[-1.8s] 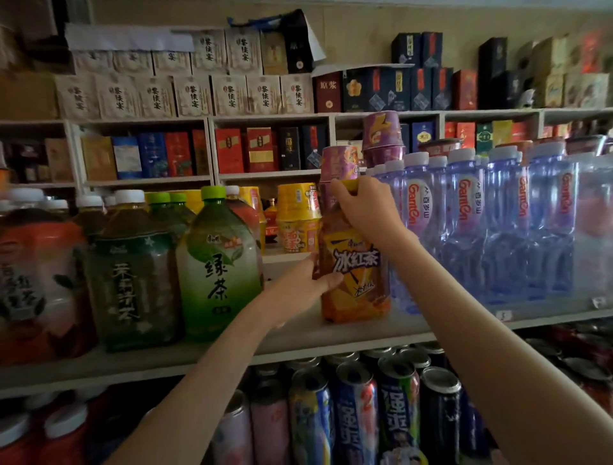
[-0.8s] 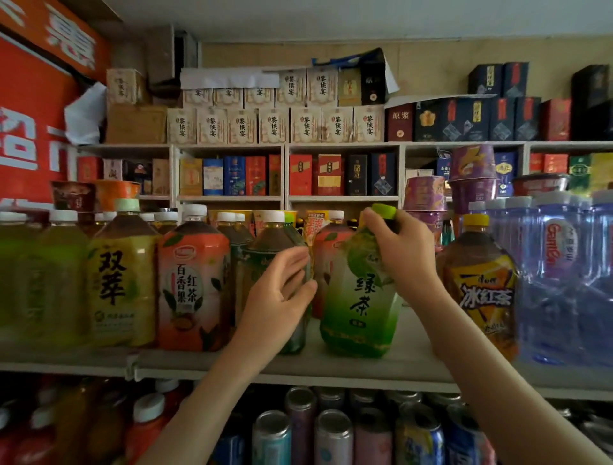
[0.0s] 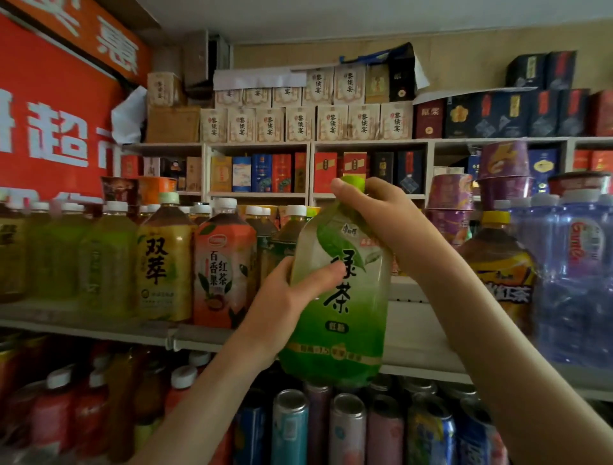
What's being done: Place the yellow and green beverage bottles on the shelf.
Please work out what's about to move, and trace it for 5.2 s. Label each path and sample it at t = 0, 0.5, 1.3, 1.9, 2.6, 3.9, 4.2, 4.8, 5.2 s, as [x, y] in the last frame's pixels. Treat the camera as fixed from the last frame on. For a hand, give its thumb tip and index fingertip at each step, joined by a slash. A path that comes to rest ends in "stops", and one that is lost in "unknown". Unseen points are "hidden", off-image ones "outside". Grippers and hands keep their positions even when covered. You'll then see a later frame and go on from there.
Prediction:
amber iced tea bottle with yellow cap: [497, 283] [497, 283] [505, 294] [520, 293] [504, 295] [488, 295] stops
green tea bottle with green cap: [338, 288] [304, 314] [412, 270] [429, 282] [418, 287] stops
left hand: [344, 273]/[340, 260] [306, 293]/[318, 278] [426, 256]/[397, 242] [443, 278]/[414, 254] [433, 298]/[403, 267] [262, 259]/[256, 235] [177, 254]/[174, 232] [207, 261]/[195, 236] [228, 239]/[227, 214]
right hand: [329, 177]/[334, 195] [295, 202]/[301, 221] [471, 215]/[489, 231] [477, 216]/[492, 229] [478, 213]/[493, 223] [293, 231]/[294, 194] [230, 219]/[234, 193] [284, 214]/[294, 215] [314, 189]/[308, 201]

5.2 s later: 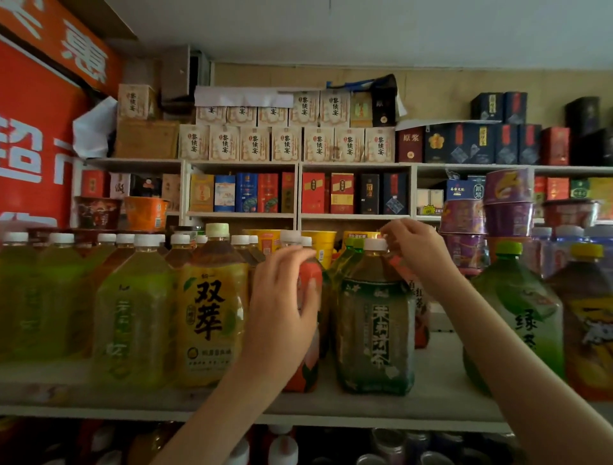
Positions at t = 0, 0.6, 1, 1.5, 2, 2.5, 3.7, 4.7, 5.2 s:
green tea bottle with green cap: [345, 273] [351, 270] [395, 224] [457, 226] [451, 267] hidden hidden hidden hidden
green tea bottle with green cap: [371, 273] [371, 273] [371, 273] [371, 273] [371, 273] [371, 273] [360, 241] [500, 219] [485, 253]
left hand: [317, 281]/[312, 251] [335, 221]/[345, 202] [403, 199]/[391, 173] [462, 218]/[457, 180] [480, 270]/[479, 271] [440, 237]/[429, 228] [339, 214]/[332, 203] [456, 232]/[442, 228] [460, 250]/[455, 253]
right hand: [390, 219]/[377, 231] [358, 241]/[367, 251] [388, 161]/[409, 175] [452, 166]/[464, 174] [453, 244]/[477, 240] [460, 214]/[462, 216] [349, 194]/[358, 198] [480, 167]/[493, 173] [463, 226]/[471, 224]

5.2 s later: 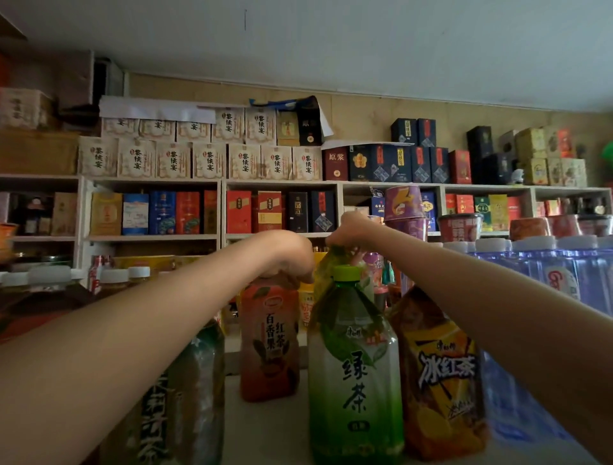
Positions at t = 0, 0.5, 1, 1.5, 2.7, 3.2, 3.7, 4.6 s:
green tea bottle with green cap: [332, 278] [312, 313] [300, 335] stops
dark green jasmine tea bottle: [172, 398] [172, 398] [172, 398] [169, 392] [175, 390] [216, 381] [258, 384] [261, 373]
pink passion fruit tea bottle: [269, 337] [269, 337] [269, 337] [269, 337] [269, 337] [269, 337] [264, 318] [258, 293]
left hand: [314, 275]/[308, 279] [299, 302]/[296, 296] [268, 274]/[279, 257] [207, 316]/[207, 273] [207, 357]/[209, 328] [233, 353]/[238, 328] [276, 357]/[283, 330] [242, 283]/[246, 243]
right hand: [333, 245]/[339, 243] [313, 269]/[320, 266] [300, 250]/[317, 251] [194, 245]/[220, 254] [158, 279]/[176, 290] [196, 272]/[231, 287] [236, 285]/[284, 288] [266, 265]/[270, 255]

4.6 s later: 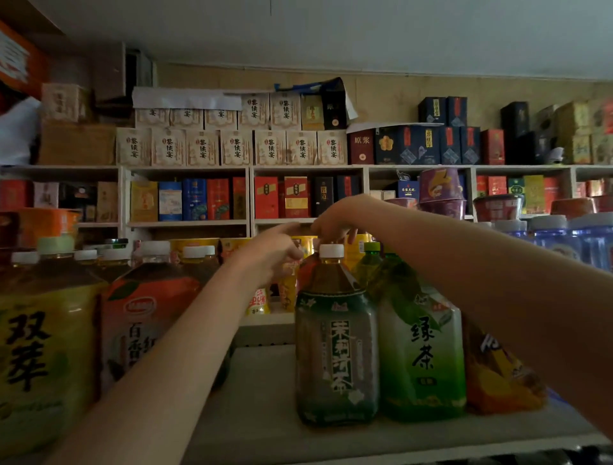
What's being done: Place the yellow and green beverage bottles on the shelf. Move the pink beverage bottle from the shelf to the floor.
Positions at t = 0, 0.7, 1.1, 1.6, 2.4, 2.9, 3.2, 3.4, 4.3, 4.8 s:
pink passion fruit tea bottle: [308, 271] [305, 235] [286, 142] [243, 110] hidden hidden hidden hidden hidden hidden
left hand: [303, 260]/[302, 224] [314, 220]/[298, 192] [316, 119]/[280, 115] [276, 92]/[249, 121] unknown
right hand: [318, 244]/[319, 236] [299, 168]/[314, 174] [312, 49]/[323, 68] outside/[221, 16] unknown

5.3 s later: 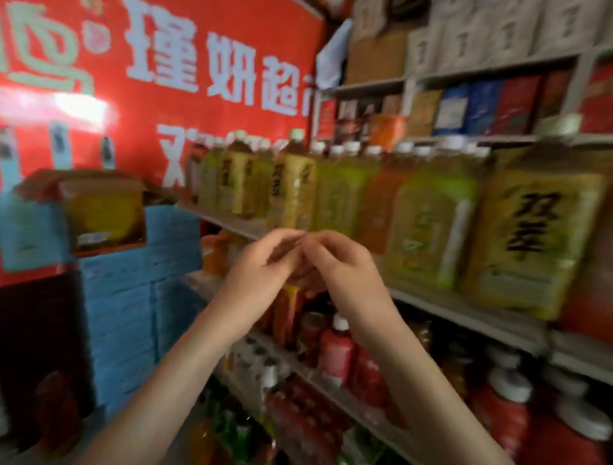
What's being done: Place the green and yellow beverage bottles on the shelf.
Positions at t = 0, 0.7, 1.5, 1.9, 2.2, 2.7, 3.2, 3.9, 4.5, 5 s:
left hand: [310, 243]/[322, 234] outside outside outside outside outside outside outside unknown
right hand: [305, 245]/[292, 253] outside outside outside outside outside outside outside unknown

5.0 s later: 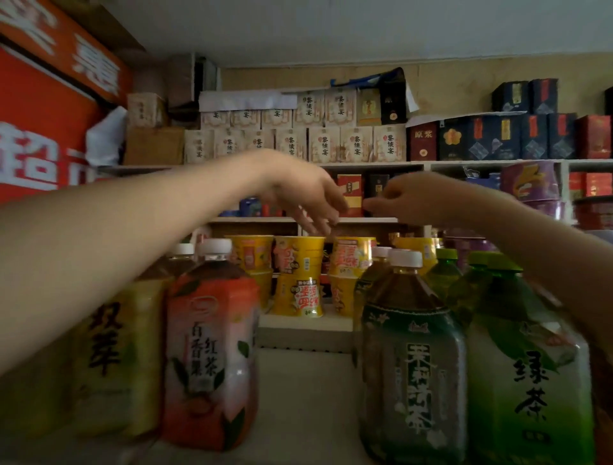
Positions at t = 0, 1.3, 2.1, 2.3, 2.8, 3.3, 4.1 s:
yellow lemon tea bottle: [120, 350] [120, 350] [120, 350] [120, 350] [120, 350] [129, 339] outside
pink passion fruit tea bottle: [212, 353] [212, 353] [212, 353] [212, 353] [212, 353] [205, 349] [72, 351]
left hand: [334, 219]/[348, 210] [51, 271]/[64, 250] [6, 302]/[53, 268] [28, 299]/[20, 250] [100, 280]/[109, 248] [134, 232]/[144, 245] outside/[13, 188]
right hand: [356, 202]/[380, 215] [99, 242]/[143, 231] [98, 239]/[129, 249] [99, 239]/[133, 247] [184, 224]/[213, 196] [187, 246]/[209, 268] [53, 171]/[96, 219]

